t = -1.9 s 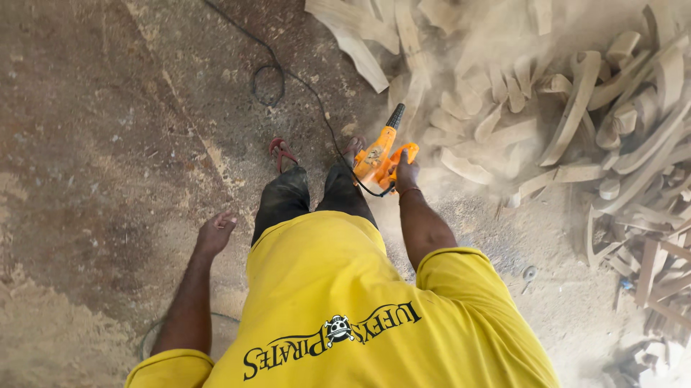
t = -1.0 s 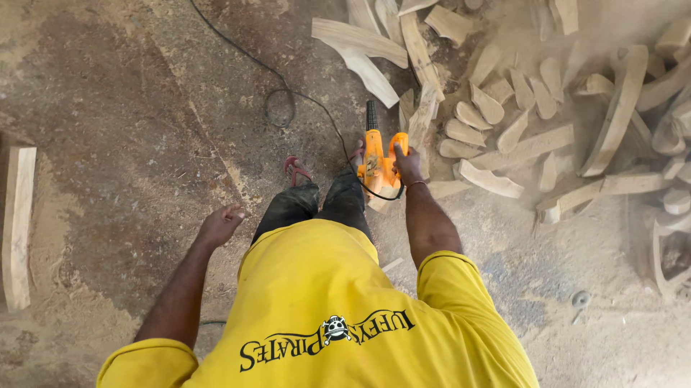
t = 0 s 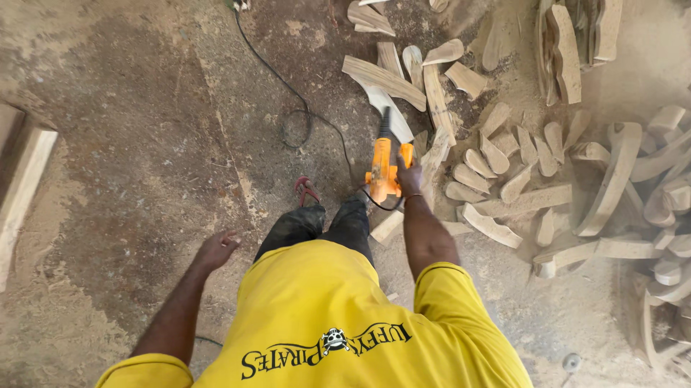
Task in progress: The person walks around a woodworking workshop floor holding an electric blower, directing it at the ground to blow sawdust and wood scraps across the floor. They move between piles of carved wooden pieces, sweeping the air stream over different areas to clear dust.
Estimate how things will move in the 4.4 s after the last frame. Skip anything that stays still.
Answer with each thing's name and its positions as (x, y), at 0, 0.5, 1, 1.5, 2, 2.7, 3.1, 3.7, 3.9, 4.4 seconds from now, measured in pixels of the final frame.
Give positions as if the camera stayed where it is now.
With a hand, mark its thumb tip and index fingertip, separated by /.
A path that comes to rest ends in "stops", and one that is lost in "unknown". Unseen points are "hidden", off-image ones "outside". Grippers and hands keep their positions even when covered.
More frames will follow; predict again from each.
orange electric blower: (385, 169) (388, 120) (401, 134) (395, 258) (384, 277) (363, 351) (382, 349) (375, 370) (374, 371) (323, 369)
left hand: (245, 238)/(238, 228) (244, 245)/(239, 231) (245, 244)/(240, 233) (231, 226)/(228, 218) (239, 208)/(237, 196) (234, 244)/(231, 230) (301, 279)/(300, 258) (303, 284)/(298, 264) (313, 278)/(313, 259) (243, 254)/(242, 235)
right hand: (395, 145)/(400, 150) (406, 90)/(412, 104) (413, 106)/(417, 119) (394, 230)/(409, 239) (395, 269)/(402, 274) (365, 339)/(374, 350) (394, 338)/(395, 350) (379, 365)/(392, 369) (372, 364)/(392, 366) (322, 353)/(335, 358)

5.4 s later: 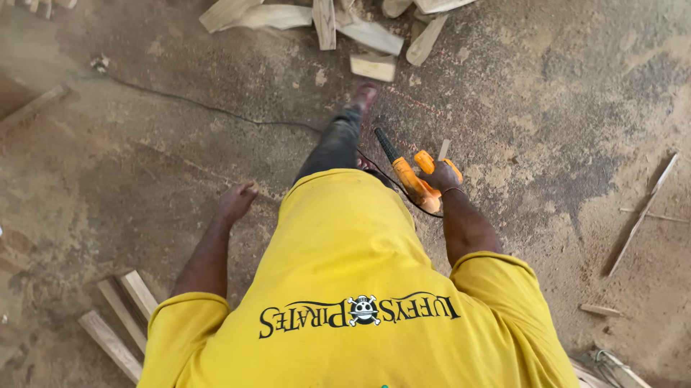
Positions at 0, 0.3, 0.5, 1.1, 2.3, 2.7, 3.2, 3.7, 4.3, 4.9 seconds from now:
orange electric blower: (417, 180) (414, 194) (405, 202) (314, 112) (237, 94) (194, 78) (114, 200) (140, 161) (89, 157) outside
left hand: (265, 189)/(258, 180) (271, 198)/(267, 187) (261, 187)/(256, 179) (195, 184)/(191, 181) (237, 205)/(234, 207) (212, 224)/(212, 222) (177, 247)/(179, 247) (233, 278)/(239, 279) (147, 207)/(151, 198) (99, 107)/(103, 111)
right hand: (409, 172)/(425, 160) (405, 187)/(425, 166) (394, 195)/(413, 184) (304, 95)/(327, 88) (208, 53)/(219, 74) (160, 63)/(176, 81) (78, 176)/(98, 190) (89, 136)/(123, 148) (42, 107)/(61, 129) outside

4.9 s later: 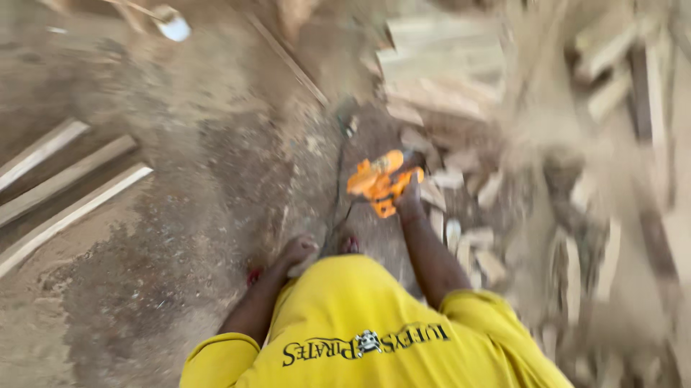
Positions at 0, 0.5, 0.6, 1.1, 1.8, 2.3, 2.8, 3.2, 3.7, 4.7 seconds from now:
orange electric blower: (381, 182) (433, 252) (430, 269) (387, 366) outside outside outside outside outside outside
left hand: (325, 242)/(320, 229) (301, 268)/(295, 258) (304, 260)/(299, 249) (282, 288)/(280, 275) (293, 321)/(294, 305) outside/(344, 373) (374, 377)/(373, 355) (376, 344)/(374, 325) (442, 376)/(442, 355) outside
right hand: (421, 154)/(400, 150) (458, 226)/(446, 237) (454, 246)/(444, 257) (394, 353)/(395, 367) outside outside outside outside outside outside

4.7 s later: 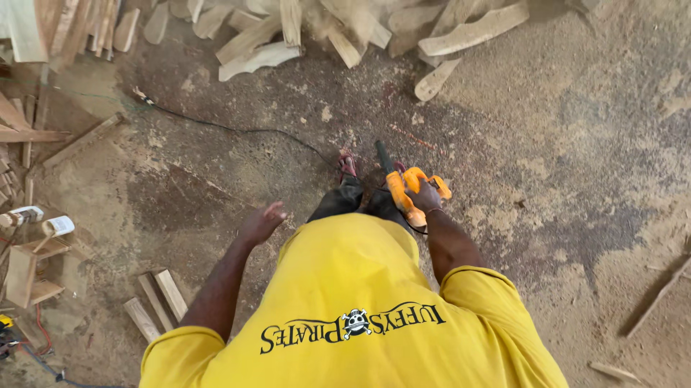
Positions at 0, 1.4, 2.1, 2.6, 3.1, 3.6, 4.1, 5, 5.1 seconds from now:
orange electric blower: (407, 193) (407, 153) (440, 193) (432, 165) (432, 152) (459, 242) (452, 195) (509, 126) (513, 125)
left hand: (286, 214)/(283, 202) (284, 242)/(278, 233) (294, 223)/(288, 211) (293, 234)/(285, 223) (299, 226)/(293, 215) (294, 224)/(286, 212) (322, 186)/(319, 172) (353, 124)/(344, 115) (360, 145)/(350, 137)
right hand: (398, 186)/(417, 169) (399, 145)/(416, 125) (433, 187)/(456, 169) (425, 151)/(453, 139) (432, 149)/(451, 133) (446, 228)/(471, 223) (449, 186)/(476, 179) (513, 107)/(535, 107) (518, 107)/(534, 111)

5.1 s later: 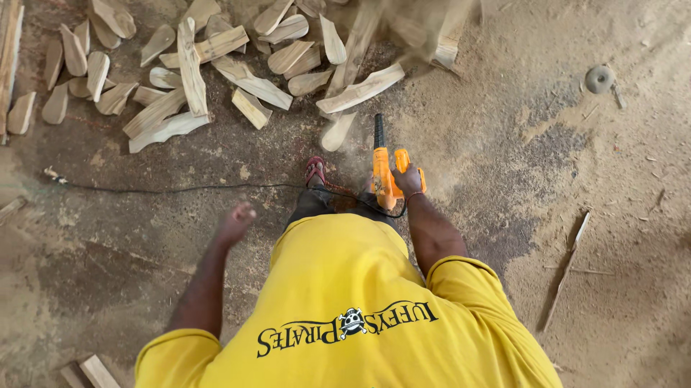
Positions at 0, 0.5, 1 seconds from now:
orange electric blower: (388, 177) (403, 168) (403, 210)
left hand: (255, 213)/(248, 205) (279, 259)/(269, 248) (289, 276)/(283, 270)
right hand: (386, 163)/(403, 163) (400, 152)/(413, 153) (404, 189)/(409, 190)

